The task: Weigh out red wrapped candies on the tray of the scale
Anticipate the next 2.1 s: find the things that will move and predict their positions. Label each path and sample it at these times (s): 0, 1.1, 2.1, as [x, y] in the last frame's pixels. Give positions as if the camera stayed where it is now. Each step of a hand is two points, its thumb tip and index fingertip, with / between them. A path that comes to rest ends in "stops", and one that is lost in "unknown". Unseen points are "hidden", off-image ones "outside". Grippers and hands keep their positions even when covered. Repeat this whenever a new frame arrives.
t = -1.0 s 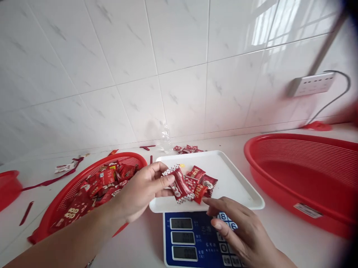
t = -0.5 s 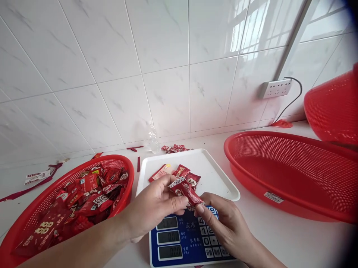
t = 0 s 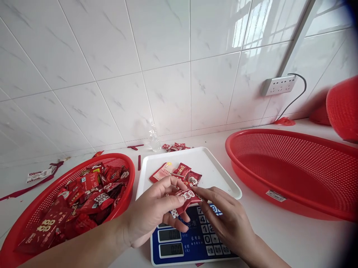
red wrapped candy with checkered ends: [185, 199] [166, 198] hidden
left hand: [188, 193]/[187, 193] [170, 203]/[173, 205] [185, 186]/[178, 165]
right hand: [202, 198]/[193, 190] [199, 200]/[202, 214] [194, 194]/[190, 179]

